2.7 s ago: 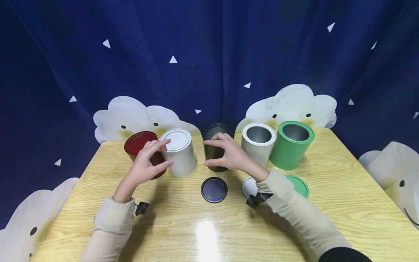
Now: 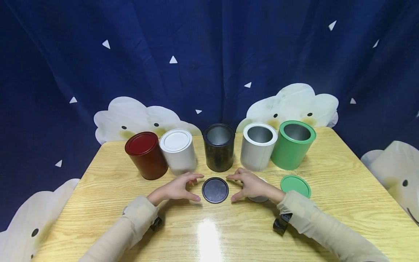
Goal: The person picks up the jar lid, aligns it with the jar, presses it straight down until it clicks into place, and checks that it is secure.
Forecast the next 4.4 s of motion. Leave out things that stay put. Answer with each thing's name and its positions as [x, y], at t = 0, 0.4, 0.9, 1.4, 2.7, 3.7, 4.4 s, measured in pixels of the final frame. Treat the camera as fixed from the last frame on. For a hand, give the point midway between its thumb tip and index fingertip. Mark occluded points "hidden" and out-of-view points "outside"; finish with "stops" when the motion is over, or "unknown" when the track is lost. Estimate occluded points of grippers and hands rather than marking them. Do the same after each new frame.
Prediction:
right hand: [231, 189] [228, 190] [227, 190] [225, 190] [223, 189] [224, 186] [224, 183]

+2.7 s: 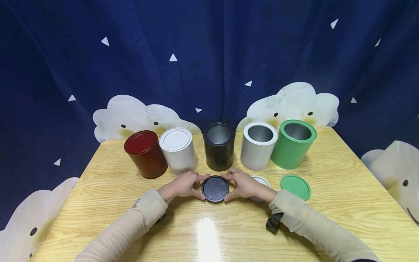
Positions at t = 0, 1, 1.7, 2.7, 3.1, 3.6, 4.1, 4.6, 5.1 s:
black jar lid: [215, 188] [215, 186] [215, 184] [215, 181] [216, 179] [217, 174] [217, 169] [217, 164] [216, 158]
left hand: [211, 187] [210, 185] [210, 183] [209, 180] [208, 177] [208, 172] [209, 169] [208, 164] [208, 158]
right hand: [223, 188] [224, 185] [224, 183] [224, 180] [225, 178] [226, 173] [227, 169] [227, 164] [226, 157]

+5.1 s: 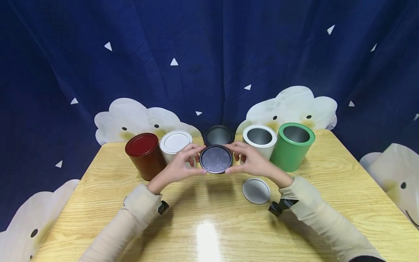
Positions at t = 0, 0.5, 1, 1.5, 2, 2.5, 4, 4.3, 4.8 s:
black jar lid: [215, 159] [216, 153] [216, 146] [216, 138] [217, 133] [218, 131] [218, 133] stops
left hand: [208, 159] [208, 153] [207, 146] [207, 139] [209, 134] [211, 131] [213, 133] stops
right hand: [226, 159] [226, 153] [226, 146] [226, 138] [226, 134] [228, 131] [228, 132] stops

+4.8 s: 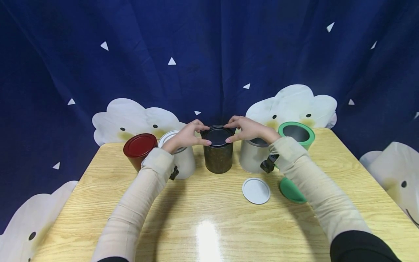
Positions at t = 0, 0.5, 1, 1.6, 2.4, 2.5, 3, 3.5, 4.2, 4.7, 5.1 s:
left hand: [212, 136] [213, 136] [210, 136] [210, 137] [212, 135] [212, 135] [213, 140] [214, 146] [222, 154] [227, 163] [233, 172]
right hand: [227, 134] [227, 135] [230, 135] [229, 134] [231, 135] [233, 135] [236, 139] [241, 144] [257, 153] [265, 159] [267, 165]

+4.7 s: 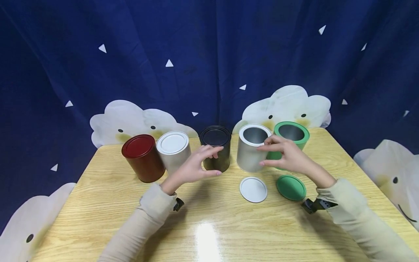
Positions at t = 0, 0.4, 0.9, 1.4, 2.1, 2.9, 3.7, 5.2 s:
left hand: [224, 161] [230, 170] [237, 177] [241, 181] [243, 185] [246, 188] [248, 188] [248, 185]
right hand: [262, 157] [264, 163] [267, 173] [268, 178] [264, 188] stops

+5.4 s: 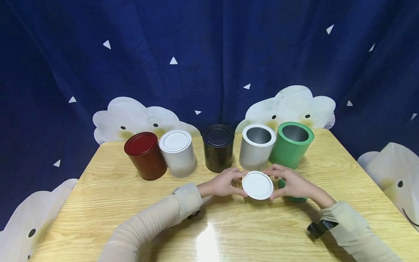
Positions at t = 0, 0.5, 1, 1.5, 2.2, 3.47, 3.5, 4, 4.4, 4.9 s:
white jar lid: [257, 186] [259, 183] [260, 175] [259, 167] [260, 153] [260, 136] [260, 136] [260, 128] stops
left hand: [249, 183] [251, 180] [251, 173] [250, 165] [250, 152] [252, 136] [252, 135] [251, 127] stops
right hand: [267, 186] [269, 183] [271, 176] [270, 167] [272, 154] [271, 137] [271, 137] [271, 129] [272, 127] [272, 126]

